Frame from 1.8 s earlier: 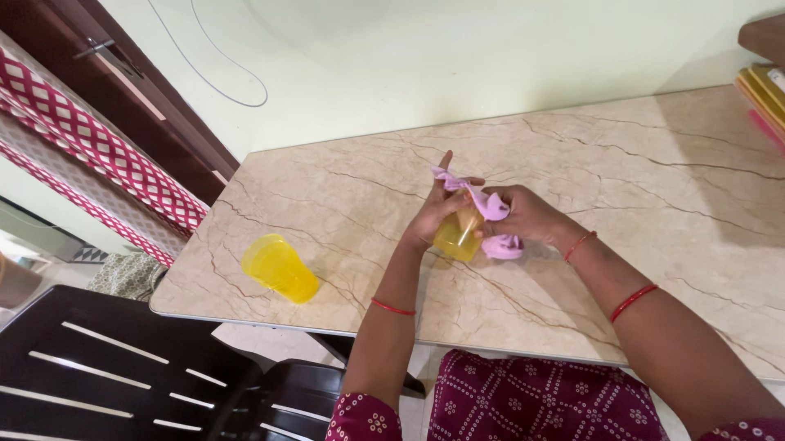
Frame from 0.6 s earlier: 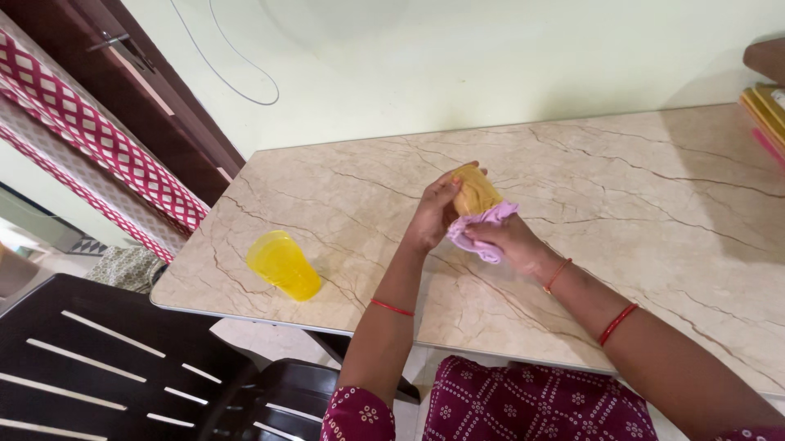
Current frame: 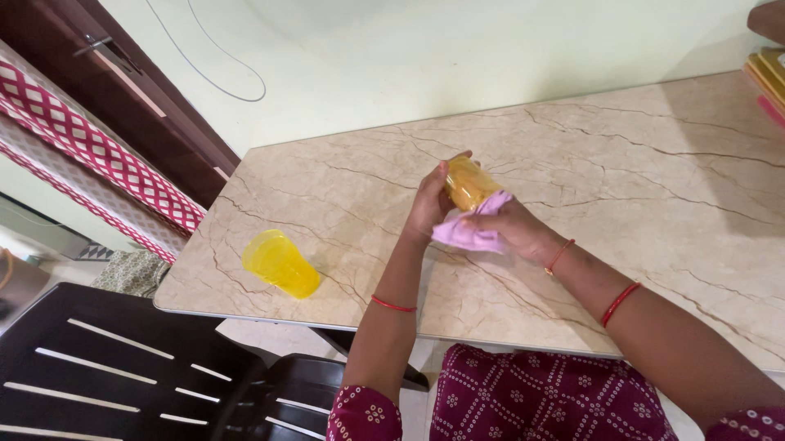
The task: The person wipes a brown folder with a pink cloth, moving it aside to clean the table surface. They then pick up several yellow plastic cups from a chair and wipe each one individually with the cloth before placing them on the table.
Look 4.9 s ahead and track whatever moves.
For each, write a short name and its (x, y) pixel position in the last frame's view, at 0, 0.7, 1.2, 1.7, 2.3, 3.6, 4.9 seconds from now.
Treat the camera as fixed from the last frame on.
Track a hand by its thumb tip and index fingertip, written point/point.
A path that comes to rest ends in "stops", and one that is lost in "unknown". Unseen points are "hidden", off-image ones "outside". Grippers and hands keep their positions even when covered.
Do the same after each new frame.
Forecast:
pink cloth: (470, 229) (484, 187) (512, 179) (507, 193) (473, 236) (506, 208) (591, 174)
yellow plastic cup: (471, 184) (425, 172) (468, 172) (465, 179) (468, 196) (473, 174) (668, 119)
left hand: (456, 171)/(471, 163) (422, 159)/(418, 155) (464, 184)/(445, 135) (459, 171)/(459, 164) (457, 180)/(467, 170) (446, 167)/(460, 153) (461, 176)/(461, 173)
right hand: (463, 228)/(460, 217) (491, 194)/(493, 174) (505, 183)/(504, 158) (493, 198)/(494, 177) (457, 244)/(457, 222) (508, 202)/(498, 140) (589, 164)/(612, 157)

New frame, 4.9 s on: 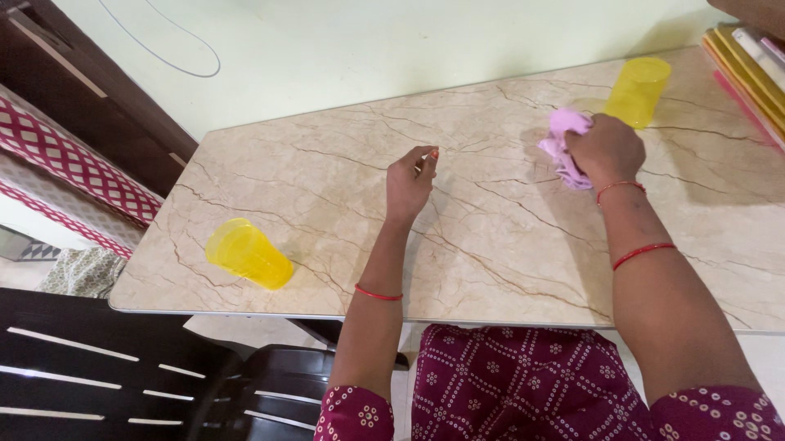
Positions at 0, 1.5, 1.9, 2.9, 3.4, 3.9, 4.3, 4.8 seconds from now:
pink cloth: (564, 147) (445, 228) (510, 157) (497, 145) (492, 174) (491, 193) (454, 194) (478, 207)
yellow plastic cup: (239, 247) (414, 194) (496, 117) (470, 174) (446, 157) (455, 155) (419, 157) (451, 164)
yellow plastic cup: (250, 255) (412, 200) (327, 204) stops
yellow plastic cup: (261, 262) (410, 206) (334, 214) stops
left hand: (436, 152)/(436, 149) (429, 217)/(395, 157) (347, 189)/(299, 180) (476, 153)/(474, 143) (443, 137)/(450, 119) (446, 144)/(452, 128) (409, 137)/(417, 130) (436, 144)/(453, 136)
right hand: (562, 137)/(584, 129) (446, 218)/(433, 209) (530, 132)/(530, 124) (498, 158)/(499, 140) (486, 166)/(477, 146) (454, 196)/(452, 171) (447, 210)/(443, 159) (465, 218)/(458, 192)

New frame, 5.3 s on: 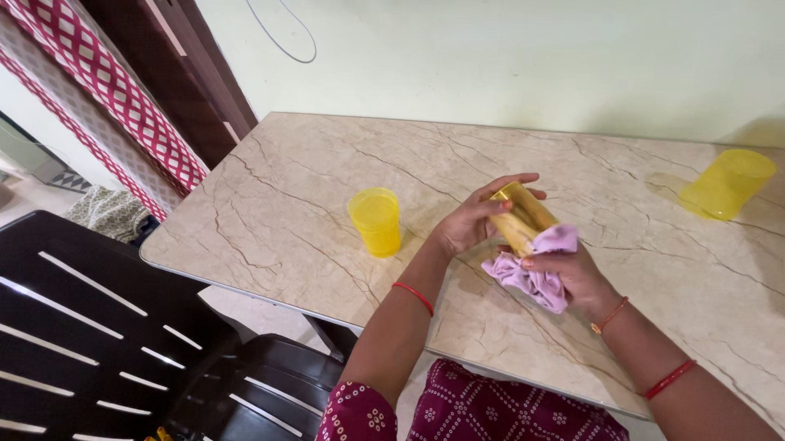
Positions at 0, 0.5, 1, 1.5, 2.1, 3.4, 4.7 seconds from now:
pink cloth: (535, 272) (523, 272) (526, 263) (515, 275) (518, 279) (572, 226) (523, 231)
yellow plastic cup: (522, 218) (523, 218) (531, 207) (519, 216) (524, 221) (534, 220) (476, 177)
left hand: (514, 204)/(533, 184) (521, 205)/(530, 186) (512, 200)/(521, 182) (508, 201)/(517, 188) (507, 212)/(518, 200) (517, 220)/(525, 184) (472, 171)/(489, 166)
right hand: (516, 268)/(510, 233) (513, 269)/(512, 234) (513, 263)/(521, 215) (511, 274)/(511, 217) (510, 272)/(520, 203) (570, 233)/(566, 205) (524, 235)/(529, 196)

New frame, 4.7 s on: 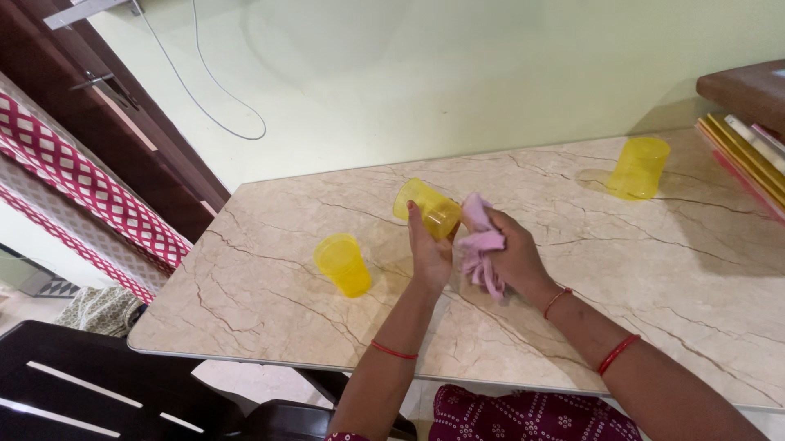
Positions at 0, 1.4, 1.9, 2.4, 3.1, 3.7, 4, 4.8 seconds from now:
pink cloth: (481, 245) (542, 190) (477, 280) (490, 266) (483, 268) (482, 263) (491, 234) (505, 219)
yellow plastic cup: (427, 208) (458, 216) (462, 253) (471, 235) (470, 235) (474, 228) (426, 213) (452, 215)
left hand: (420, 205)/(436, 196) (467, 223)/(449, 200) (451, 218)/(463, 211) (452, 221)/(468, 207) (454, 218)/(466, 210) (460, 227)/(461, 209) (425, 217)/(406, 198) (472, 228)/(440, 200)
right hand: (483, 249)/(476, 213) (517, 198)/(549, 165) (475, 288)/(475, 273) (469, 278)/(467, 265) (462, 280)/(465, 262) (468, 272)/(466, 239) (492, 256)/(494, 245) (500, 237)/(492, 205)

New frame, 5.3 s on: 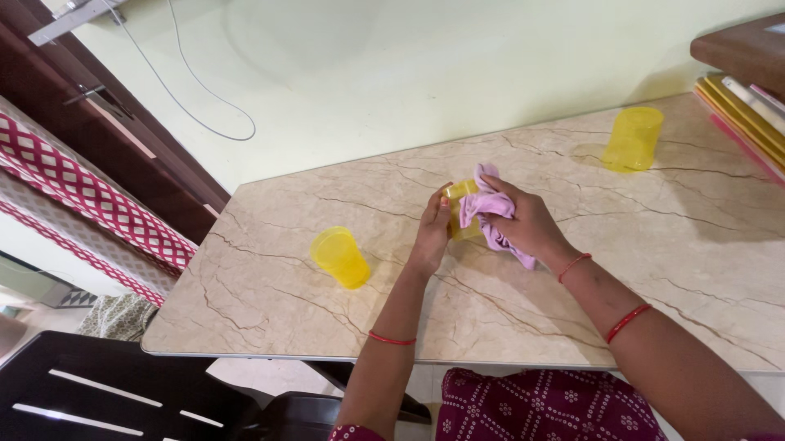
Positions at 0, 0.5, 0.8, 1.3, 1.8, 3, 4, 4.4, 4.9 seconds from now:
pink cloth: (492, 213) (485, 246) (491, 236) (536, 255) (705, 149) (694, 185) (656, 192) (605, 184) (522, 245)
yellow plastic cup: (464, 207) (445, 196) (444, 198) (497, 213) (715, 82) (650, 112) stops
yellow plastic cup: (339, 255) (339, 255) (339, 255) (339, 255) (339, 255) (339, 255) (339, 255) (339, 255) (376, 223)
yellow plastic cup: (347, 266) (347, 266) (347, 266) (347, 266) (347, 266) (347, 266) (347, 266) (347, 266) (380, 233)
left hand: (452, 200)/(454, 184) (454, 200)/(422, 172) (457, 204)/(418, 175) (511, 234)/(476, 180) (626, 140)/(584, 103) (642, 151)/(620, 109) (629, 165)/(604, 116) (492, 224)/(495, 191) (394, 223)/(354, 212)
right hand: (487, 220)/(485, 177) (481, 219)/(473, 199) (482, 211)/(496, 216) (512, 242)/(507, 188) (712, 100)/(752, 57) (676, 159)/(691, 121) (643, 168)/(659, 162) (589, 180)/(588, 165) (517, 241)/(510, 216)

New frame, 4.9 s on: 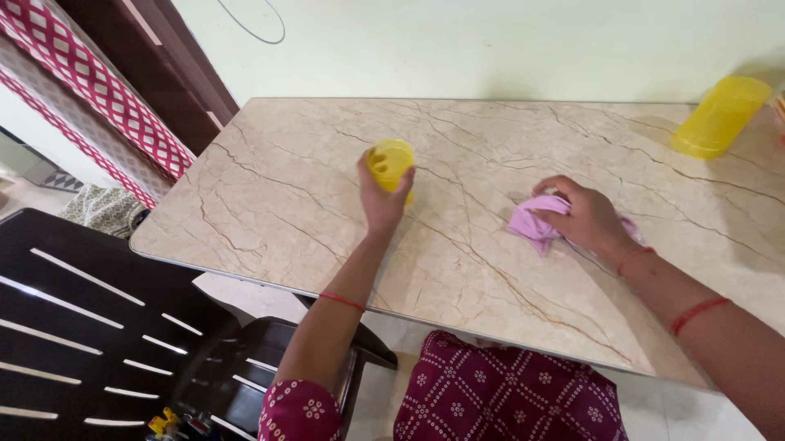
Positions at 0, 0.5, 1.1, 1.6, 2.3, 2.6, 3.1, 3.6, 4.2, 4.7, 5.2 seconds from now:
pink cloth: (540, 220) (486, 208) (499, 205) (532, 181) (525, 184) (588, 171) (511, 228) (512, 224) (566, 150) (493, 165) (509, 187)
yellow plastic cup: (391, 167) (478, 164) (494, 161) (516, 141) (489, 129) (490, 145) (501, 176) (501, 169) (509, 155) (482, 132) (497, 138)
yellow plastic cup: (392, 178) (469, 171) (479, 173) (388, 152) stops
left hand: (411, 169)/(371, 148) (474, 187)/(467, 130) (481, 192)/(469, 135) (410, 157)/(362, 131) (470, 128)/(471, 126) (475, 136)/(480, 133) (486, 130)/(503, 149) (483, 139)/(501, 139) (494, 155)/(502, 129) (461, 134)/(490, 135) (484, 131)/(501, 129)
right hand: (536, 215)/(536, 188) (485, 186)/(492, 172) (514, 172)/(515, 165) (551, 146)/(552, 143) (553, 144)/(567, 131) (628, 132)/(607, 141) (495, 215)/(493, 178) (488, 205)/(489, 179) (544, 143)/(554, 126) (492, 188)/(488, 150) (498, 184)/(531, 107)

